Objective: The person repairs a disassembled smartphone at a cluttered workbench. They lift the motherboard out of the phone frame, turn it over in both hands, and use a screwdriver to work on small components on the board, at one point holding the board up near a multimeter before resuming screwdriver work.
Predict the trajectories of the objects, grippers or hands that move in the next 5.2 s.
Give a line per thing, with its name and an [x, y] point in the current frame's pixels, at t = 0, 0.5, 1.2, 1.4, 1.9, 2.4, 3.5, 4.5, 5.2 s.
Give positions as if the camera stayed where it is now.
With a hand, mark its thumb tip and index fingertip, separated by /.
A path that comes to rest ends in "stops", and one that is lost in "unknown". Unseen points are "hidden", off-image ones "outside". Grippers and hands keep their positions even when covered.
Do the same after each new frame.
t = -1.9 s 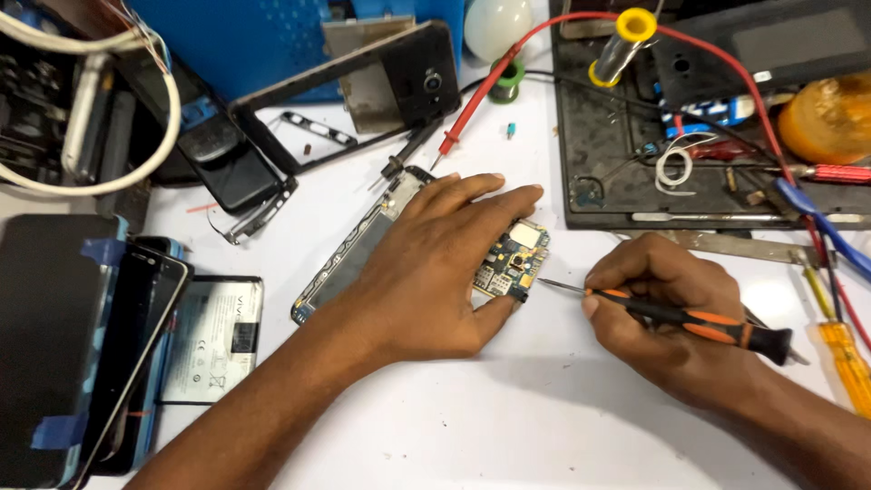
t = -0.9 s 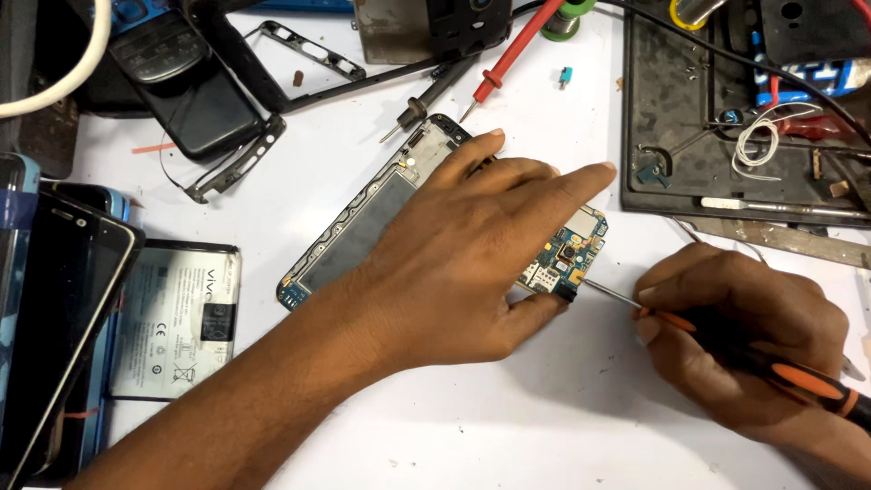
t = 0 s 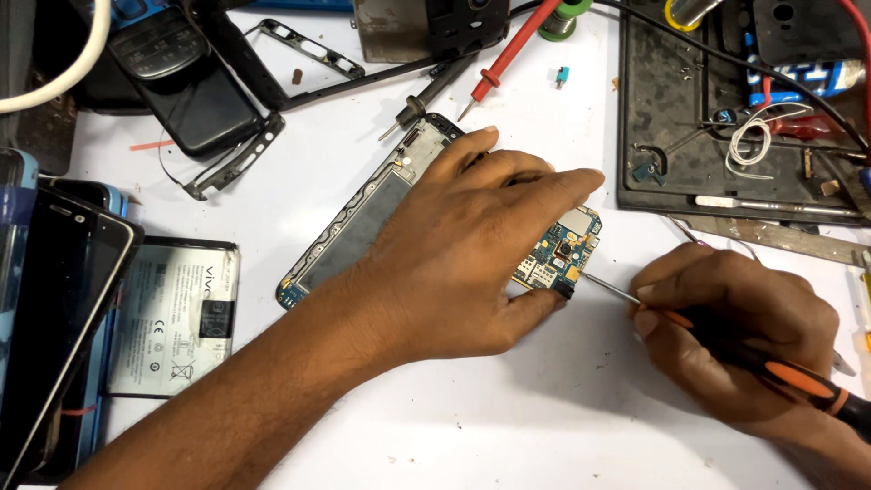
blue smartphone motherboard: [557, 250] [557, 251] [557, 251] [558, 253] [558, 255] [548, 315] stops
black and orange screwdriver: [738, 354] [738, 356] [736, 356] [735, 355] [734, 357] [722, 427] [720, 398] [708, 415] [697, 405]
left hand: [550, 298]/[587, 180] [551, 298]/[588, 179] [553, 299]/[590, 180] [554, 301]/[588, 182] [553, 304]/[589, 183] [549, 367]/[592, 245] [577, 390]/[548, 275] [575, 376]/[524, 286] [577, 376]/[530, 288]
right hand: [655, 325]/[656, 303] [654, 325]/[658, 307] [655, 323]/[656, 307] [653, 319]/[660, 308] [653, 325]/[658, 312] [630, 386]/[654, 381] [634, 359]/[642, 334] [621, 363]/[636, 354] [616, 361]/[635, 347]

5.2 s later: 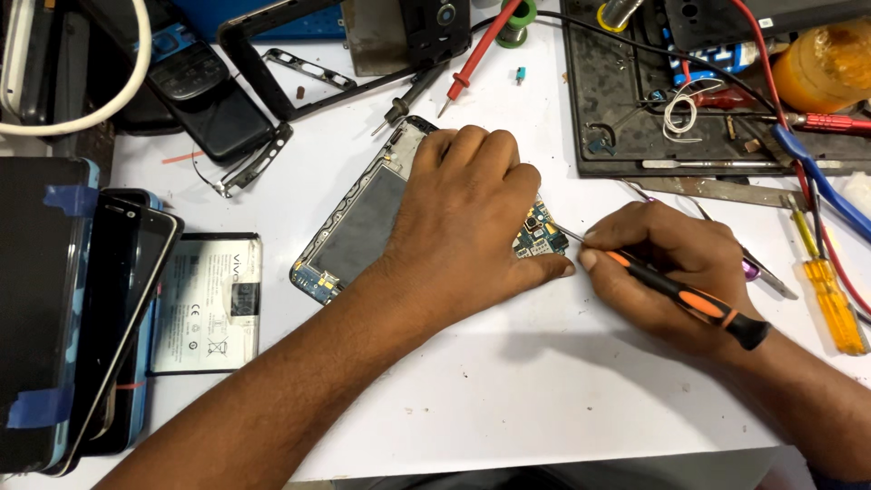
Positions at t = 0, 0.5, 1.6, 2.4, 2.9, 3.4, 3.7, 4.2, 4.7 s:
black and orange screwdriver: [659, 283] [667, 285] [678, 290] [672, 290] [672, 291] [665, 286] [670, 290] [670, 292] [662, 288]

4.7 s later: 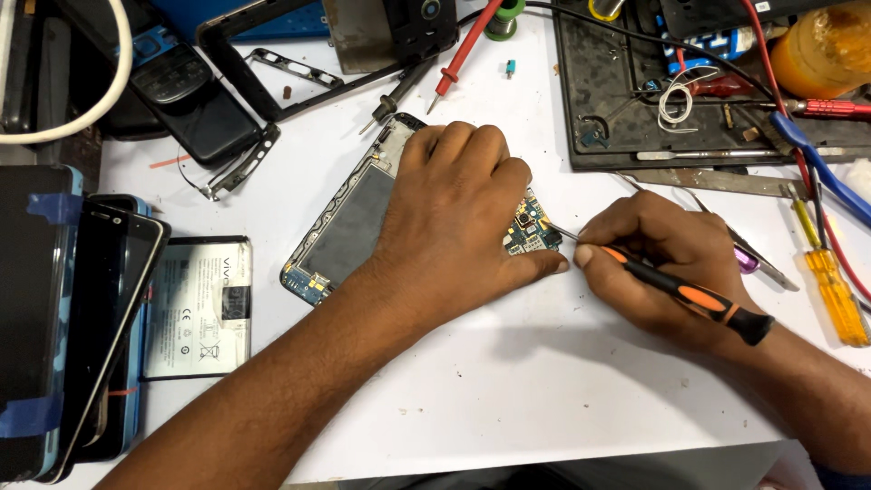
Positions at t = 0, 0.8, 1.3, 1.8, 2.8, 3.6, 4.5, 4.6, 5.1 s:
black and orange screwdriver: [659, 279] [661, 277] [663, 276] [669, 287] [676, 284] [670, 282] [667, 276] [655, 271] [660, 270]

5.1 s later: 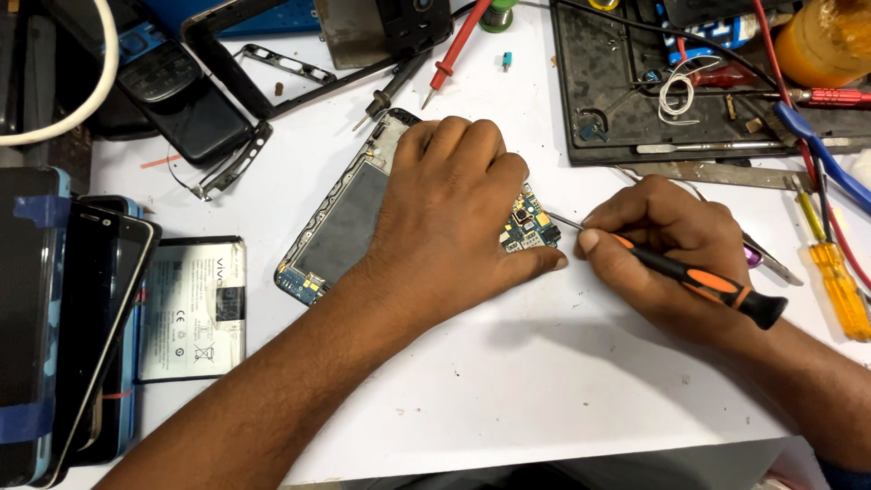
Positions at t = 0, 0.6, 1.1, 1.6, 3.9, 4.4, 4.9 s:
blue smartphone motherboard: [525, 223] [527, 223] [529, 224] [541, 222] hidden hidden [572, 185]
left hand: [554, 268]/[505, 194] [554, 269]/[507, 195] [559, 271]/[512, 191] [566, 273]/[541, 165] [632, 80]/[637, 61] unknown
right hand: [593, 245]/[601, 234] [587, 241]/[597, 232] [594, 240]/[600, 231] [609, 249]/[598, 217] unknown

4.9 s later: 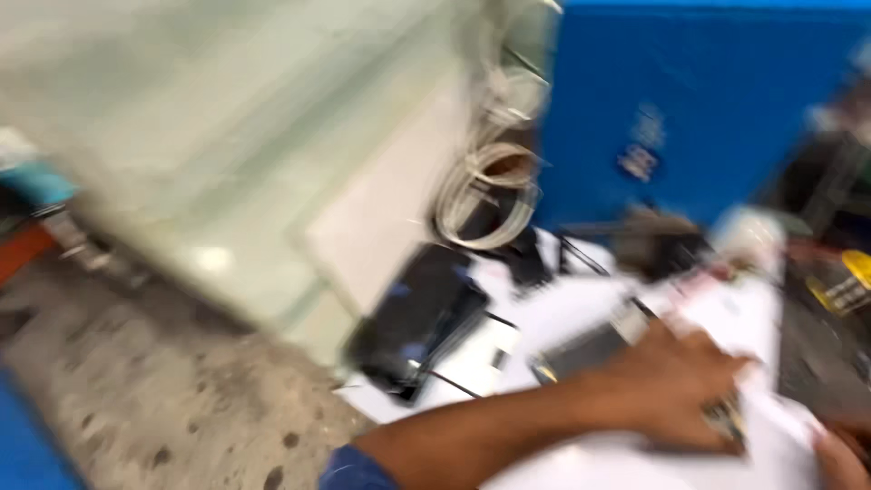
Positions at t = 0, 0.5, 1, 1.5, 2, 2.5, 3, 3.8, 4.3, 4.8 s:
blue smartphone motherboard: [723, 416] [715, 414] [716, 410] [717, 409] [717, 409] [718, 409] [717, 411] [718, 411] [718, 410] [775, 387]
left hand: [737, 456]/[748, 363] [720, 460]/[750, 371] [716, 445]/[753, 366] [715, 445]/[754, 365] [715, 445]/[753, 365] [715, 444]/[756, 365] [715, 447]/[753, 367] [716, 449]/[755, 367] [716, 447]/[750, 364] [780, 434]/[792, 337]

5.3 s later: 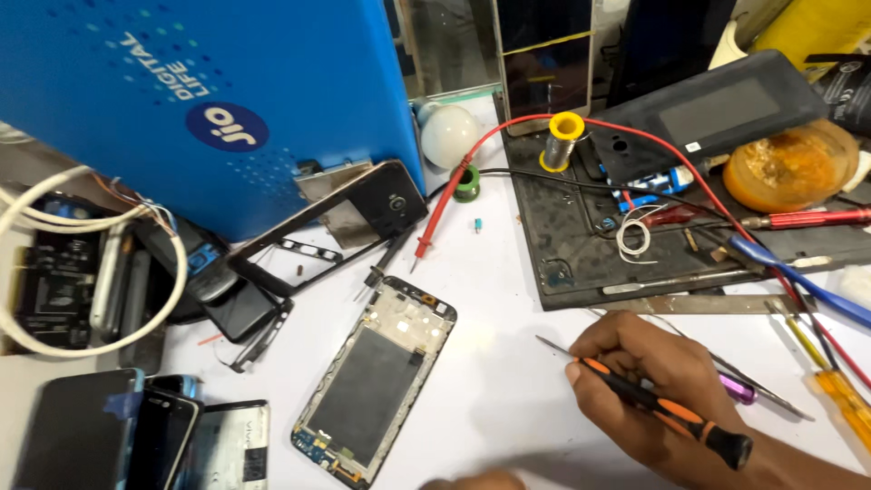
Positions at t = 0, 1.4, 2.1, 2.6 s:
black and orange screwdriver: [642, 396] [678, 434] [665, 435] [668, 439]
left hand: [569, 482]/[558, 414] [541, 428]/[505, 304] [536, 425]/[508, 314] [536, 423]/[508, 320]
right hand: [576, 377]/[585, 363] [598, 409]/[607, 394] [593, 417]/[602, 401] [597, 421]/[607, 404]

